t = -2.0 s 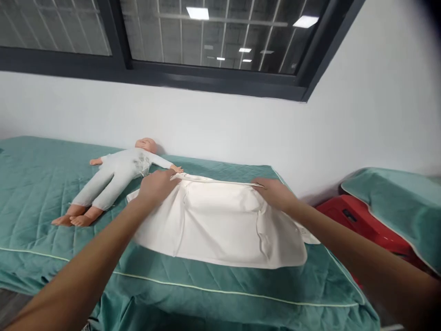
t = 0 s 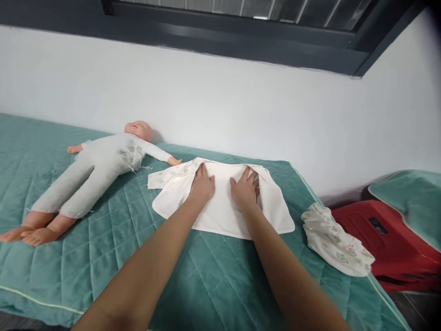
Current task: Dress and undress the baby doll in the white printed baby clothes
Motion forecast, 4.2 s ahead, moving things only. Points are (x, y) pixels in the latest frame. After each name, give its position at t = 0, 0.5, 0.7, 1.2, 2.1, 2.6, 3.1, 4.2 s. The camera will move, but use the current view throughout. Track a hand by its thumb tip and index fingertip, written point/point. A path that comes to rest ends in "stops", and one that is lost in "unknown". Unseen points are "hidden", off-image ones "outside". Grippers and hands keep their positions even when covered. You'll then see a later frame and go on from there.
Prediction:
white printed baby shirt: (223, 197) (222, 199) (222, 198) (223, 198) (220, 201) (218, 198) (227, 201) (234, 202)
left hand: (211, 175)/(202, 164) (211, 175)/(204, 167) (211, 176)/(204, 167) (214, 183)/(201, 175) (218, 222)/(206, 204) (163, 197)/(155, 191) (173, 199)/(173, 202) (176, 221)/(186, 207)
right hand: (234, 178)/(250, 167) (233, 178)/(246, 172) (233, 179)/(246, 174) (232, 181)/(245, 175) (225, 226)/(234, 208) (201, 189)/(207, 181) (204, 172)/(204, 170) (219, 177)/(217, 169)

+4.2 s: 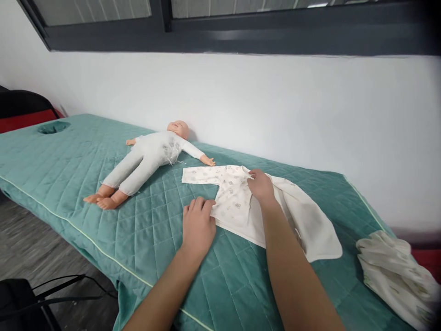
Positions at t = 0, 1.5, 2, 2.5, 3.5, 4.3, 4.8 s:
white printed baby shirt: (265, 210) (257, 209) (261, 210) (252, 204) (251, 205) (250, 207) (254, 208)
left hand: (204, 216)/(214, 205) (217, 212)/(223, 210) (265, 217)/(263, 203) (286, 210)/(281, 202) (282, 222)/(287, 210) (302, 228)/(298, 210) (343, 286)/(357, 282)
right hand: (251, 181)/(248, 173) (308, 201)/(311, 201) (318, 208)/(329, 223) (309, 212)/(316, 209) (297, 205)/(293, 197) (314, 196)/(309, 193) (302, 201)/(303, 198)

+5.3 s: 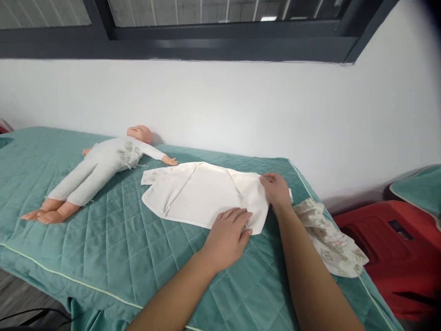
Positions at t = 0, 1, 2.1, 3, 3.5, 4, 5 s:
baby doll: (112, 157) (112, 157) (112, 157) (112, 157) (112, 157) (113, 152) (214, 173)
left hand: (251, 231)/(255, 216) (208, 197)/(207, 189) (201, 173)/(200, 169) (196, 176)/(199, 172) (127, 168)/(133, 157) (91, 150)/(99, 159) (185, 181)/(193, 173)
right hand: (261, 178)/(262, 175) (223, 193)/(228, 179) (210, 184)/(217, 175) (224, 179)/(223, 173) (185, 158)/(185, 157) unknown

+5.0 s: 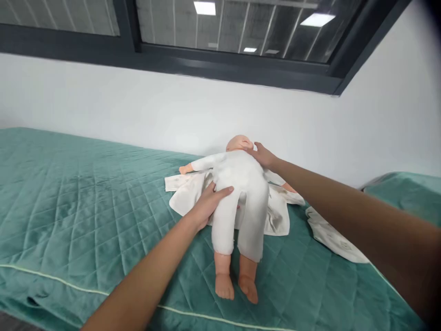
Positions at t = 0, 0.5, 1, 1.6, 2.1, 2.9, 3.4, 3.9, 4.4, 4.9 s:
white printed baby shirt: (231, 200) (231, 200) (215, 204) (220, 205) (219, 206) (218, 207) (219, 207) (221, 205) (218, 207) (257, 214)
baby doll: (240, 180) (241, 190) (240, 196) (255, 196) (255, 196) (253, 196) (250, 197) (249, 196) (245, 193) (229, 195)
left hand: (233, 187)/(230, 181) (223, 183)/(225, 190) (206, 184)/(204, 182) (191, 176)/(193, 178) (188, 174)/(190, 176) (208, 180)/(209, 182) (196, 179)/(189, 179) (200, 174)/(200, 177) (218, 165)/(217, 174) (231, 162)/(230, 166)
right hand: (243, 148)/(255, 143) (244, 157)/(251, 151) (205, 177)/(204, 172) (208, 177)/(209, 174) (210, 179)/(214, 177) (210, 178)/(211, 177) (270, 178)/(270, 178) (266, 175)/(268, 174) (265, 173)/(265, 172) (250, 176)/(249, 171)

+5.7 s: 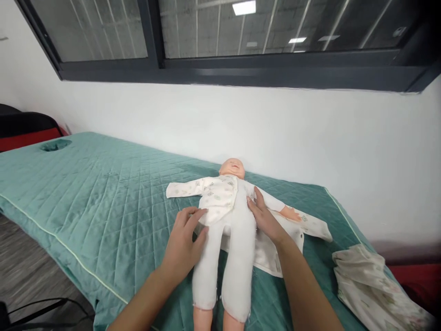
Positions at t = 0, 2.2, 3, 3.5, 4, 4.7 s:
white printed baby shirt: (231, 207) (265, 240) (255, 231) (263, 232) (261, 224) (230, 213)
left hand: (204, 227)/(207, 211) (276, 203)/(281, 201) (274, 206)/(277, 202) (274, 211)/(272, 208) (255, 197)/(255, 195) (238, 183)/(243, 178)
right hand: (247, 196)/(255, 187) (254, 208)/(249, 199) (298, 210)/(302, 214) (310, 195)/(305, 204) (266, 195)/(271, 200) (248, 210)/(258, 216)

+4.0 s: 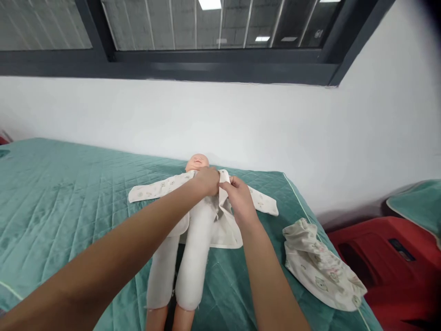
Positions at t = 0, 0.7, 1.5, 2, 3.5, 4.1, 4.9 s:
white printed baby shirt: (219, 211) (193, 206) (196, 206) (194, 207) (187, 205) (181, 205) (189, 203)
left hand: (218, 188)/(219, 186) (200, 176)/(205, 171) (197, 170)/(201, 171) (201, 166)/(199, 166) (160, 204)/(164, 201) (158, 203)/(163, 202) (159, 214)/(162, 205)
right hand: (222, 184)/(228, 188) (206, 200)/(216, 204) (196, 209)/(206, 214) (192, 197)/(196, 199) (193, 198)/(201, 203) (179, 200)/(179, 201) (216, 245)/(212, 227)

